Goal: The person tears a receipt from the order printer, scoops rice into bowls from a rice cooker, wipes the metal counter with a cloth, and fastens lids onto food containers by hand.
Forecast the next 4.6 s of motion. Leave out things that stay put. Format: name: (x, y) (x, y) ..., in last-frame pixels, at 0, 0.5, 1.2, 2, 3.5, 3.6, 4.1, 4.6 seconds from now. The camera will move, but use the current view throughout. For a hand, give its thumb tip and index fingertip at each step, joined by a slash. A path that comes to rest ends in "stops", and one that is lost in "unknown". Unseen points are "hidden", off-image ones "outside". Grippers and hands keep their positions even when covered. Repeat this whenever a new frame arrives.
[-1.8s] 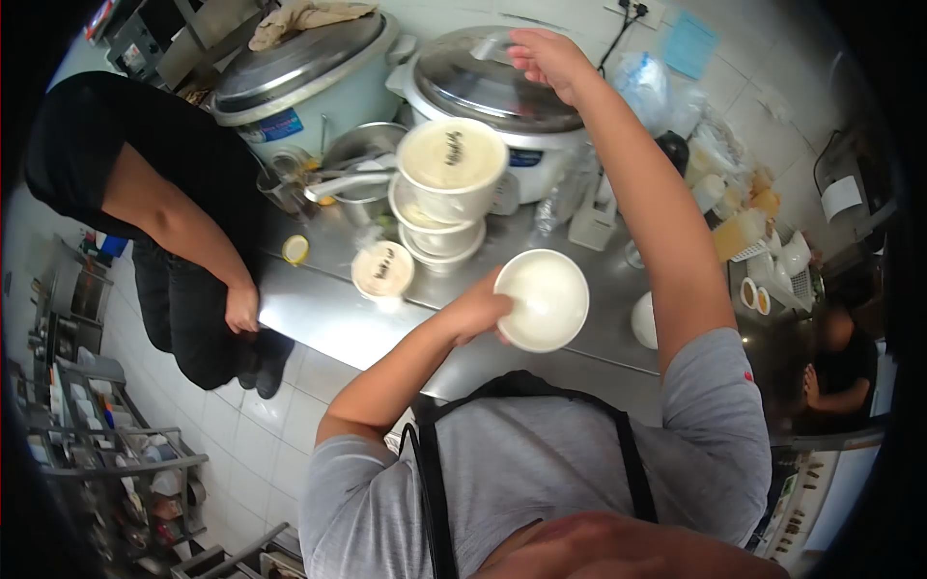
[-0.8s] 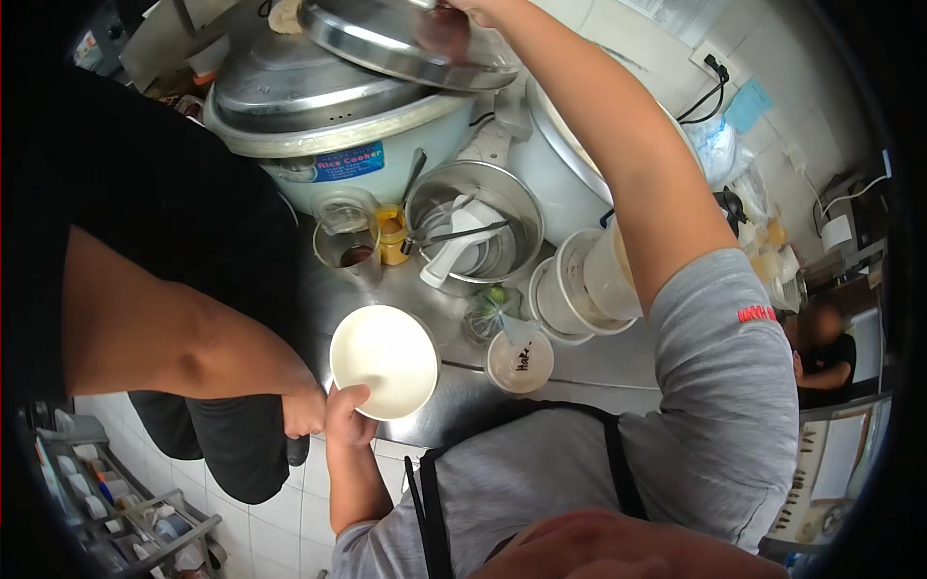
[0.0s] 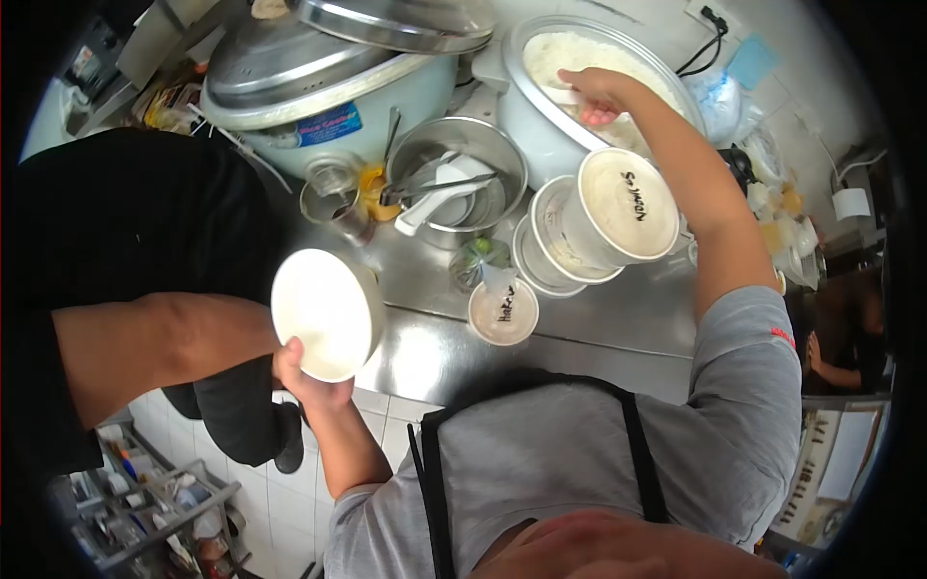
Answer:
small white bowl: (326, 314) (301, 133) (549, 16) (554, 27) (576, 43) (575, 43) (579, 49) (587, 57)
white plastic rice paddle: (562, 94) (605, 102) (602, 51) (595, 112) (619, 92) (617, 99) (655, 91) (634, 25)
left hand: (282, 338)/(303, 298) (267, 180)/(284, 132) (538, 14)/(491, 5) (544, 19)/outside (547, 19)/(558, 31) (546, 20)/(556, 32) (556, 21)/(561, 33) (559, 28)/(574, 48)
right hand: (561, 74)/(573, 99) (640, 132)/(624, 106) (614, 51)/(605, 42) (617, 116)/(608, 114) (623, 100)/(609, 94) (623, 105)/(601, 95) (684, 105)/(668, 93) (675, 70)/(649, 34)

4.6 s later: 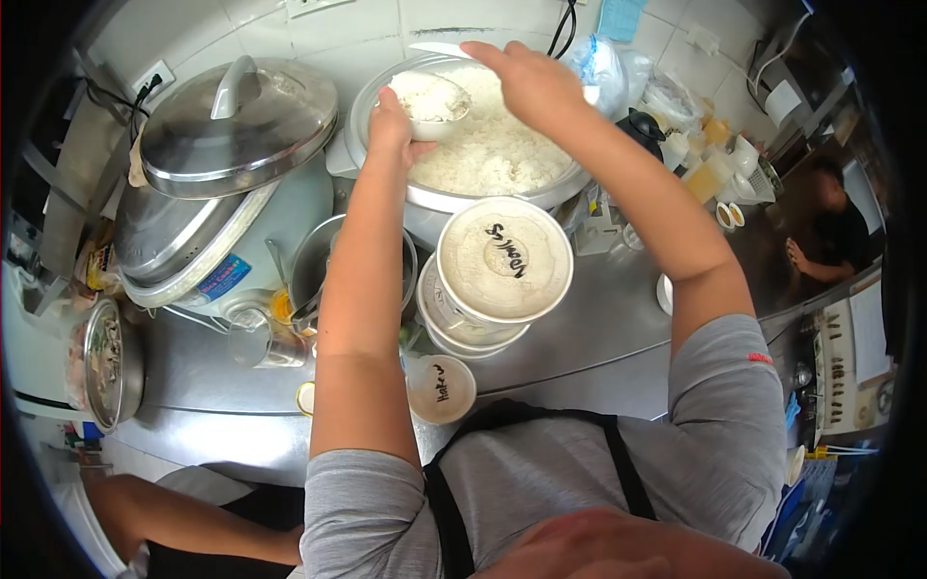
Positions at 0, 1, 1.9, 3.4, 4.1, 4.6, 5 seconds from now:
small white bowl: (429, 103) (433, 100) (425, 95) (398, 76) (668, 233) (635, 290) (631, 292)
small white bowl: (665, 294) (665, 294) (665, 294) (665, 294) (665, 294) (665, 294) (681, 274)
white plastic rice paddle: (449, 51) (448, 64) (422, 54) (469, 25) (706, 222) (699, 278) (705, 261)
left hand: (386, 88)/(414, 98) (385, 87)/(416, 91) (377, 84)/(402, 86) (355, 91)/(356, 83) (648, 167)/(642, 180) (625, 279)/(622, 278) (656, 288)/(623, 276)
right hand: (512, 78)/(470, 51) (511, 81)/(471, 61) (490, 62)/(442, 48) (508, 76)/(482, 28) (735, 230)/(728, 229) (693, 298)/(696, 286) (697, 286)/(695, 267)

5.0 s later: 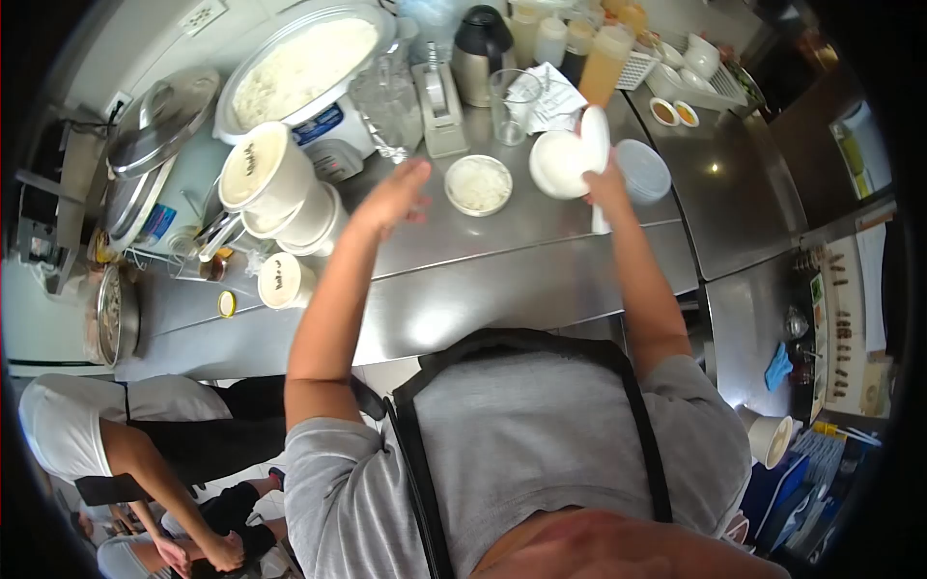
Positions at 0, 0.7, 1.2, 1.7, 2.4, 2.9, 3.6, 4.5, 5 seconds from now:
small white bowl: (559, 164) (234, 67) (252, 68) (246, 70) (247, 71) (248, 72) (262, 78) (249, 72) (247, 73)
white plastic rice paddle: (595, 148) (304, 19) (350, 37) (328, 69) (323, 85) (327, 83) (281, 28) (270, 103) (303, 81)
left hand: (427, 163)/(421, 162) (197, 84)/(217, 73) (215, 81)/(231, 83) (209, 82)/(223, 87) (210, 81)/(223, 86) (211, 81)/(224, 86) (229, 74)/(237, 87) (212, 83)/(226, 84) (210, 83)/(223, 84)
right hand: (583, 176)/(587, 157) (316, 15)/(320, 5) (365, 26)/(370, 24) (340, 63)/(346, 60) (342, 81)/(342, 89) (345, 80)/(351, 81) (289, 23)/(296, 27) (280, 100)/(282, 97) (316, 70)/(322, 75)

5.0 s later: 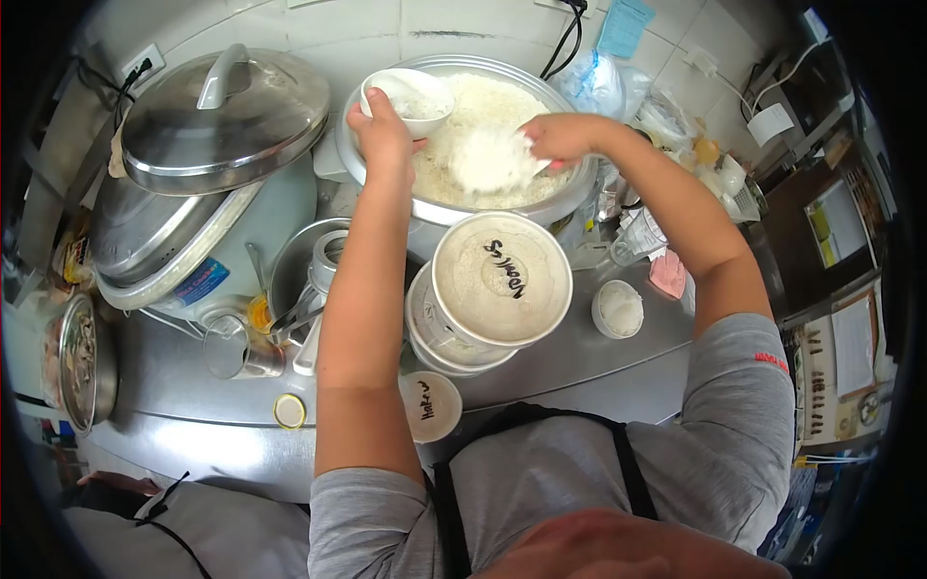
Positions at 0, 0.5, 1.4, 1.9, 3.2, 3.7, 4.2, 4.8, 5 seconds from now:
small white bowl: (407, 101) (425, 108) (430, 107) (408, 95) (429, 101) (384, 91) (250, 208) (335, 462) (345, 466)
white plastic rice paddle: (504, 156) (428, 83) (446, 90) (444, 150) (436, 48) (481, 106) (358, 63) (317, 238) (317, 238)
left hand: (373, 89)/(367, 101) (380, 93)/(398, 101) (382, 91)/(394, 93) (365, 92)/(368, 94) (384, 88)/(392, 91) (346, 106)/(337, 106) (204, 258)/(210, 234) (290, 474)/(306, 447) (306, 475)/(317, 452)
right hand: (536, 155)/(531, 160) (476, 114)/(457, 86) (515, 97)/(475, 79) (478, 152)/(452, 146) (508, 72)/(459, 46) (501, 126)/(490, 82) (418, 134)/(356, 77) (269, 213)/(270, 207) (202, 101)/(211, 95)

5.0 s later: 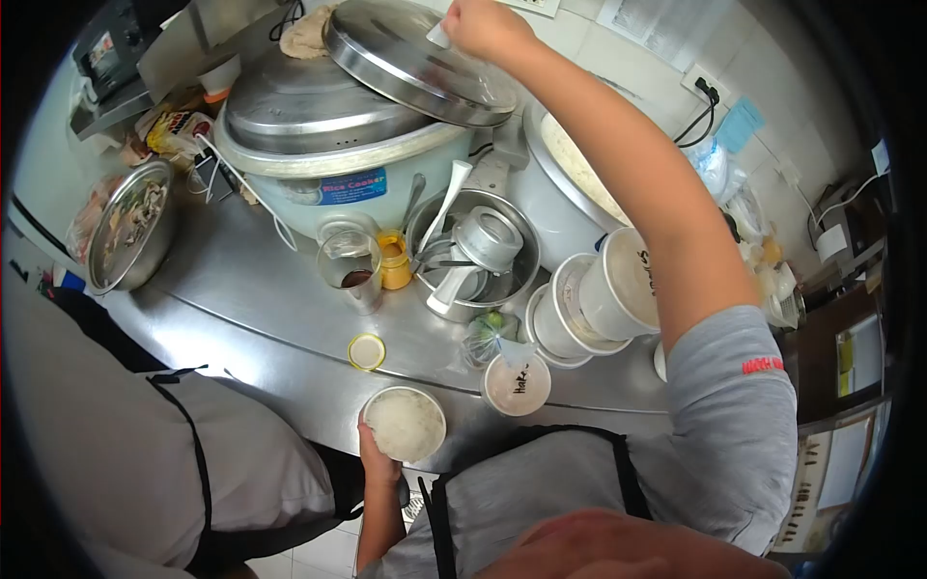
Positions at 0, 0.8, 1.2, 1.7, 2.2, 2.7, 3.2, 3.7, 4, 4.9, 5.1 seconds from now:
small white bowl: (659, 362) (659, 362) (659, 362) (659, 362) (662, 352) (710, 423) (750, 436) (769, 425) (778, 418) (787, 403) (787, 403)
small white bowl: (403, 424) (394, 411) (396, 407) (406, 408) (534, 464) (647, 428) (734, 410) (761, 395) (779, 389) stops
steel rice cooker lid: (420, 61) (622, 139) (614, 160) (627, 161) (627, 161) (627, 161) (627, 161) (627, 161) (627, 161) hidden hidden
left hand: (358, 420)/(376, 403) (353, 409)/(383, 385) (358, 411)/(381, 386) (368, 412)/(386, 389) (512, 477)/(506, 445) (656, 419)/(653, 413) (756, 397)/(747, 398) (773, 388)/(760, 391) (790, 382)/(783, 387) (725, 332)/(717, 320) (729, 333)/(718, 331)
right hand: (455, 35)/(457, 36) (646, 117)/(642, 95) (643, 138)/(640, 117) (730, 335)/(735, 328) (673, 373)/(666, 359) (715, 443)/(713, 425) (748, 451)/(745, 443) (765, 436)/(763, 429) (776, 424)/(773, 418) (769, 410)/(767, 405) (767, 415)/(766, 417)

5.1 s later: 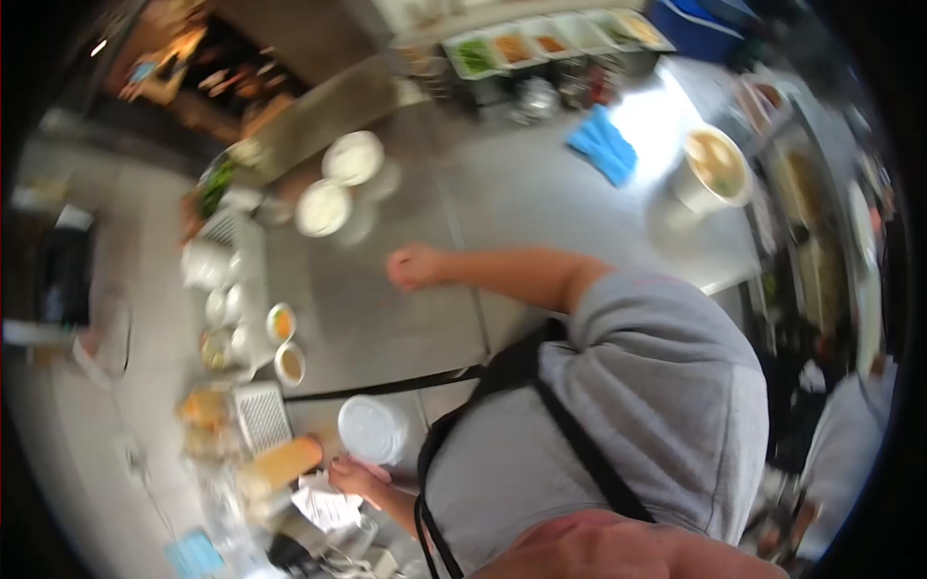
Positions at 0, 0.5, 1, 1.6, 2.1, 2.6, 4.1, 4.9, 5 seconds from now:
blue cloth: (603, 145) (589, 130) (505, 211) (757, 218) (712, 108) (707, 138) (670, 135) stops
paper tub of soup: (711, 169) (711, 169) (711, 169) (711, 169) (711, 169) (702, 168) (625, 216) (461, 497) (443, 512)
left hand: (335, 462)/(342, 460) (336, 466)/(341, 464) (339, 461)/(341, 463) (322, 426)/(309, 415) (686, 128)/(674, 121) (679, 133)/(669, 136) (617, 247)/(587, 229) (462, 534)/(436, 526) (446, 544)/(423, 537)
right hand: (395, 279)/(398, 281) (601, 142)/(604, 137) (535, 239)/(515, 218) (766, 222)/(767, 221) (731, 117)/(719, 103) (727, 136)/(713, 124) (647, 184)/(638, 177) (461, 476)/(454, 467) (443, 498)/(436, 488)

